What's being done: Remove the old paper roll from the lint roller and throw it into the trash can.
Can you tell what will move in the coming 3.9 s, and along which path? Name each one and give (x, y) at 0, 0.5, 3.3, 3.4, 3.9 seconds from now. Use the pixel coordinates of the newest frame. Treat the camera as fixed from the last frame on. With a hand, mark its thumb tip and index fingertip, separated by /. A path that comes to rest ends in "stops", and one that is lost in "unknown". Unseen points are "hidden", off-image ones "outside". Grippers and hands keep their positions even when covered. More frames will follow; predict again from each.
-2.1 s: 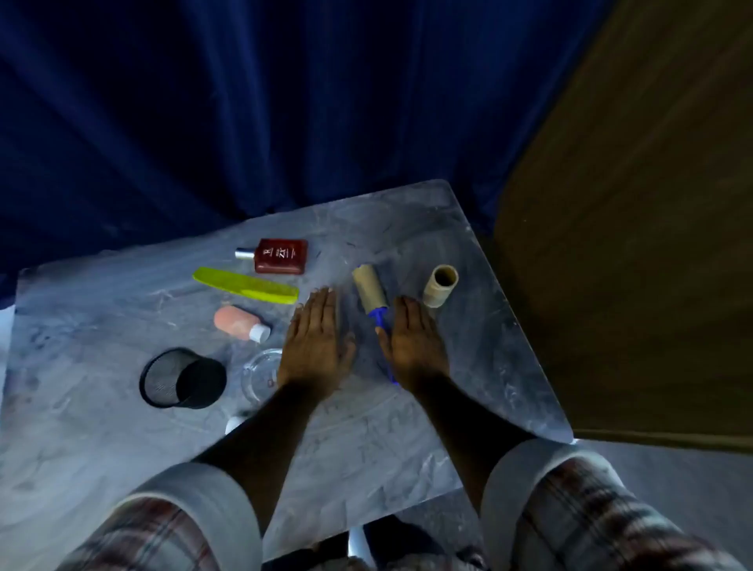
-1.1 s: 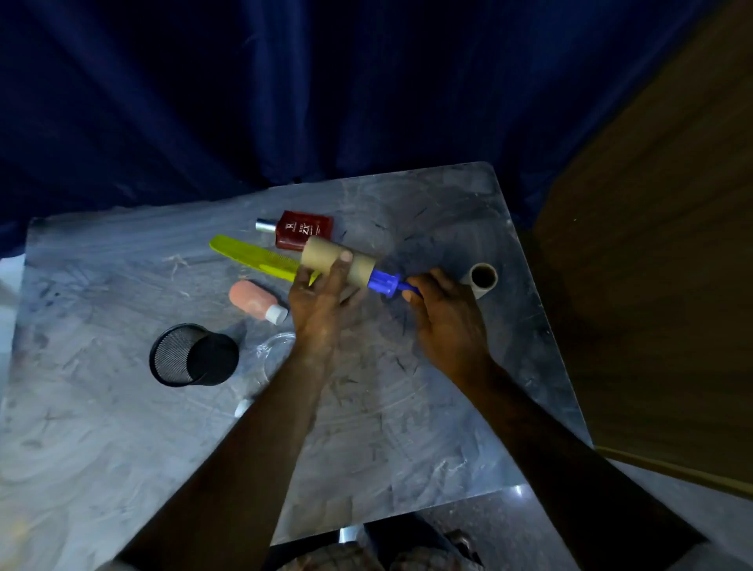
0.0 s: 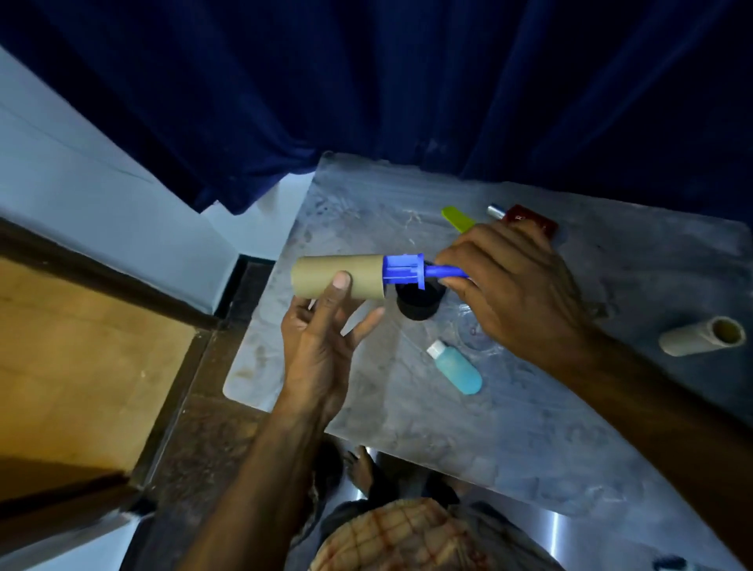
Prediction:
blue lint roller handle: (426, 271) (271, 269) hidden (127, 456) (181, 399)
old brown cardboard roll: (338, 277) (127, 304) hidden hidden (110, 527)
left hand: (345, 282)/(340, 273) (136, 321)/(136, 283) unknown
right hand: (457, 270)/(451, 263) (285, 264)/(279, 260) unknown

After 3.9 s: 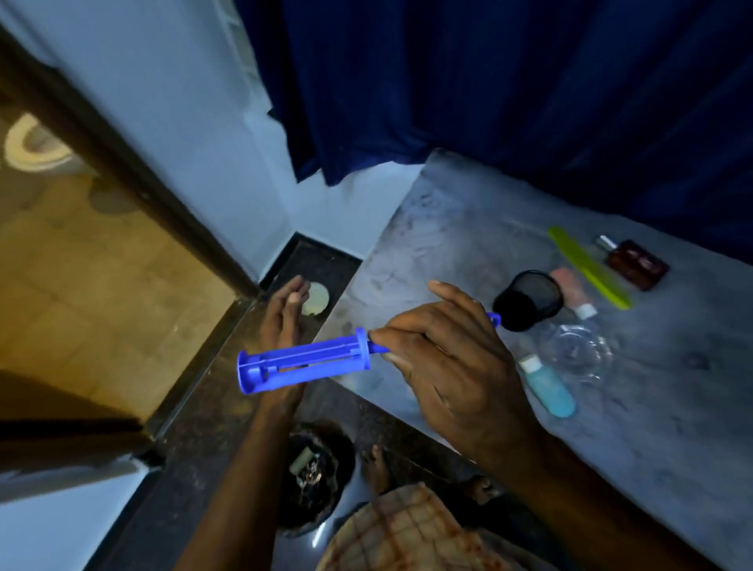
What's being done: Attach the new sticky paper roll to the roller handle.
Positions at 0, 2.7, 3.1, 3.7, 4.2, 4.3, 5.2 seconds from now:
blue lint roller handle: (367, 348) hidden hidden outside outside outside outside

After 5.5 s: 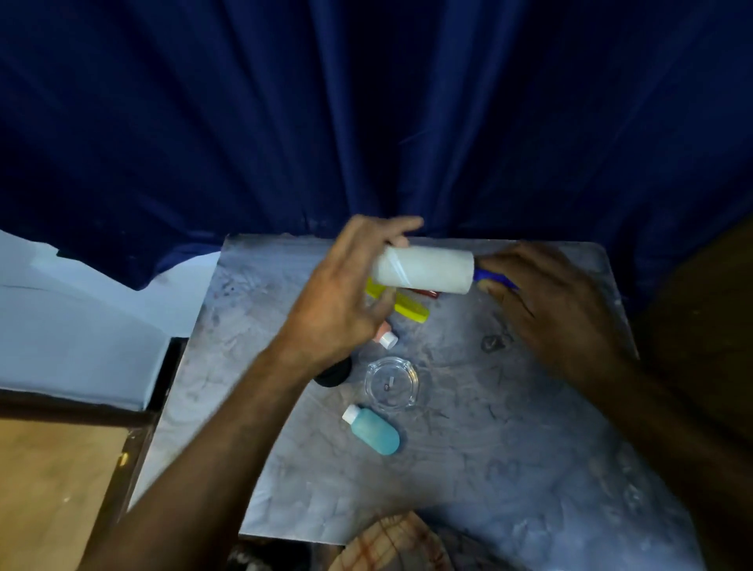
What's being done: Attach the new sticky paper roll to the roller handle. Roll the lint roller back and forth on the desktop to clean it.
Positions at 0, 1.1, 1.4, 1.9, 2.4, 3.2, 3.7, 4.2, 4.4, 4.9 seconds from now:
blue lint roller handle: (481, 273) (480, 355) (477, 348) (481, 353) (561, 364) (581, 371) (502, 363) (476, 365) (480, 366) (540, 368)
new whitish sticky paper roll: (424, 268) (475, 320) (473, 316) (477, 321) (562, 334) (581, 341) (497, 332) (470, 333) (474, 334) (536, 334)
left hand: (389, 288)/(411, 222) (451, 364)/(444, 316) (453, 372)/(442, 316) (452, 375)/(443, 320) (452, 371)/(443, 319) (453, 372)/(442, 317) (451, 376)/(439, 321) stops
right hand: (495, 274)/(489, 263) (470, 361)/(484, 374) (470, 354)/(482, 370) (479, 358)/(486, 370) (559, 363)/(570, 373) (578, 368)/(588, 383) (498, 363)/(509, 370) (470, 372)/(486, 377) (478, 378)/(490, 385) (542, 376)/(548, 387)

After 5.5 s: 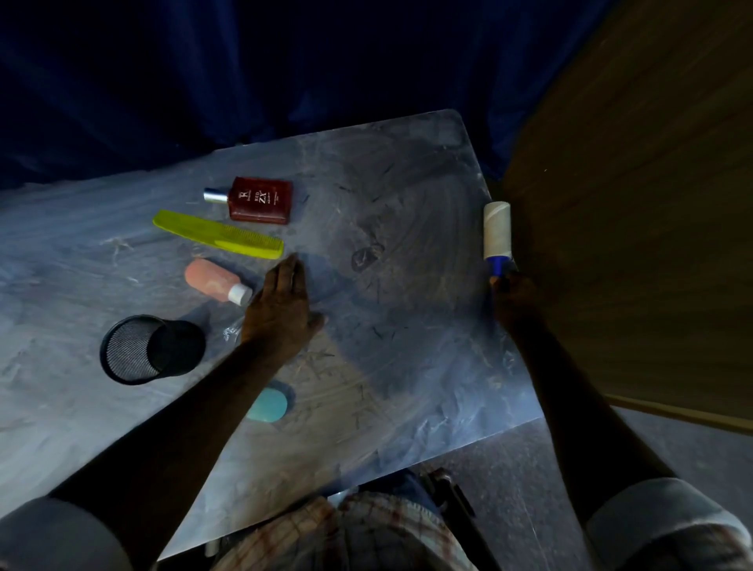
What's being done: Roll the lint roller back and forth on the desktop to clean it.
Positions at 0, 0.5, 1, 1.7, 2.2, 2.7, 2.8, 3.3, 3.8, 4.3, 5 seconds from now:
blue lint roller handle: (498, 265) (439, 265) (349, 288) (388, 279) (476, 276) (486, 277) (472, 277) (378, 287) (338, 303) (403, 281) (492, 294)
new whitish sticky paper roll: (498, 230) (431, 229) (333, 254) (380, 242) (477, 241) (490, 243) (473, 241) (364, 253) (318, 270) (396, 246) (502, 261)
right hand: (492, 281)/(502, 280) (442, 277)/(447, 284) (353, 302)/(362, 301) (390, 290)/(398, 294) (475, 288)/(481, 294) (483, 290)/(490, 292) (475, 286)/(481, 292) (382, 300)/(391, 301) (343, 317)/(354, 312) (404, 292)/(413, 297) (483, 306)/(489, 311)

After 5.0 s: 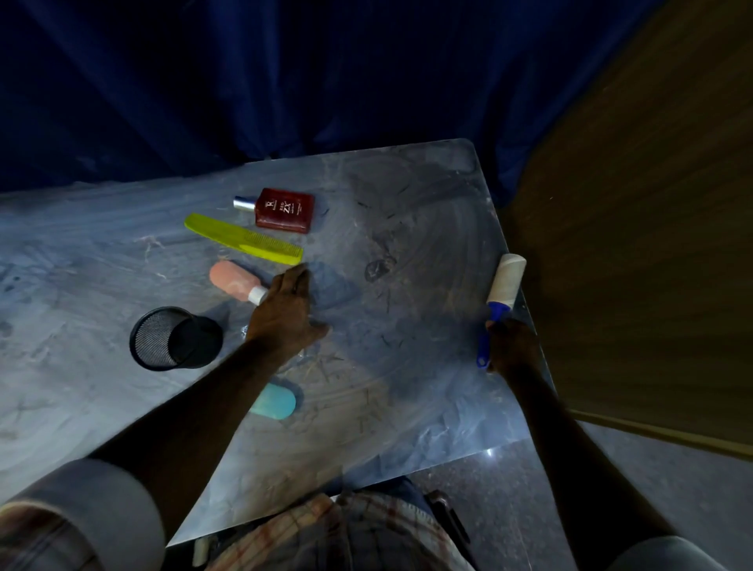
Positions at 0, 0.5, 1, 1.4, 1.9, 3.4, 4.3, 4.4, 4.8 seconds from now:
blue lint roller handle: (497, 311) (453, 301) (373, 311) (353, 320) (399, 303) (368, 318) (434, 298) (458, 299) (492, 302)
new whitish sticky paper roll: (507, 280) (452, 267) (360, 278) (338, 286) (390, 269) (351, 285) (430, 266) (457, 266) (495, 270)
left hand: (329, 328)/(306, 269) (325, 331)/(304, 271) (323, 328)/(313, 286) (343, 404)/(341, 356) (348, 414)/(337, 347) (355, 418)/(340, 352) stops
right hand: (488, 322)/(493, 327) (452, 316)/(459, 325) (376, 325)/(383, 325) (358, 332)/(366, 328) (402, 315)/(411, 323) (372, 329)/(380, 328) (436, 309)/(442, 319) (457, 309)/(462, 322) (485, 313)/(489, 325)

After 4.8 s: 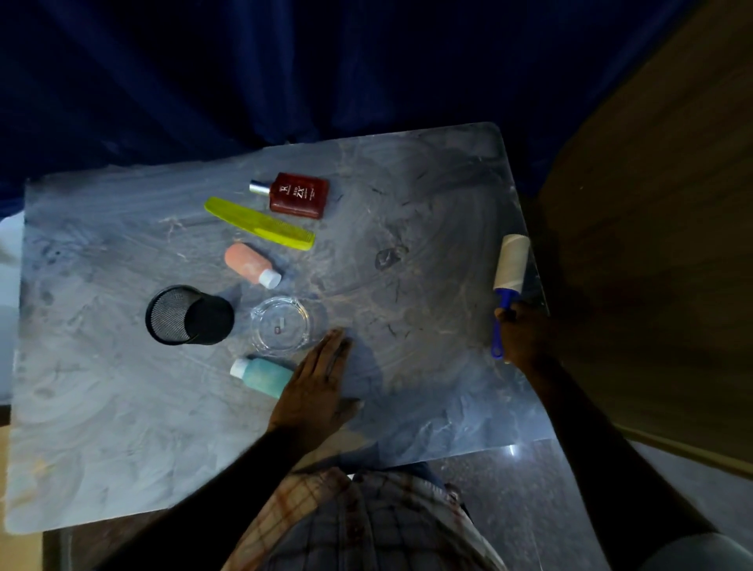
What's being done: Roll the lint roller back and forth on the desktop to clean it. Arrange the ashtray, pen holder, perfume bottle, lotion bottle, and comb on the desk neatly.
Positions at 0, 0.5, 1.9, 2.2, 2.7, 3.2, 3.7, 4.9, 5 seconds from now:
blue lint roller handle: (506, 298) (387, 285) (506, 287) (434, 278) (413, 280) (409, 287) (405, 280) hidden hidden
new whitish sticky paper roll: (512, 264) (382, 251) (513, 255) (430, 245) (409, 246) stops
clear glass ashtray: (281, 324) (281, 324) (281, 324) (281, 324) (281, 324) (281, 324) (282, 324) (84, 222) (70, 231)
left hand: (360, 402)/(343, 341) (361, 404)/(346, 340) (360, 407)/(345, 341) (361, 404)/(346, 341) (359, 408)/(345, 342) (356, 399)/(345, 338) (274, 345)/(275, 326) outside (0, 237)/outside
right hand: (498, 309)/(502, 321) (389, 297)/(395, 298) (500, 299)/(506, 305) (434, 286)/(440, 291) (412, 289)/(424, 295) (399, 259)/(425, 266) (306, 301)/(318, 300) (97, 210)/(115, 207) (82, 221)/(93, 222)

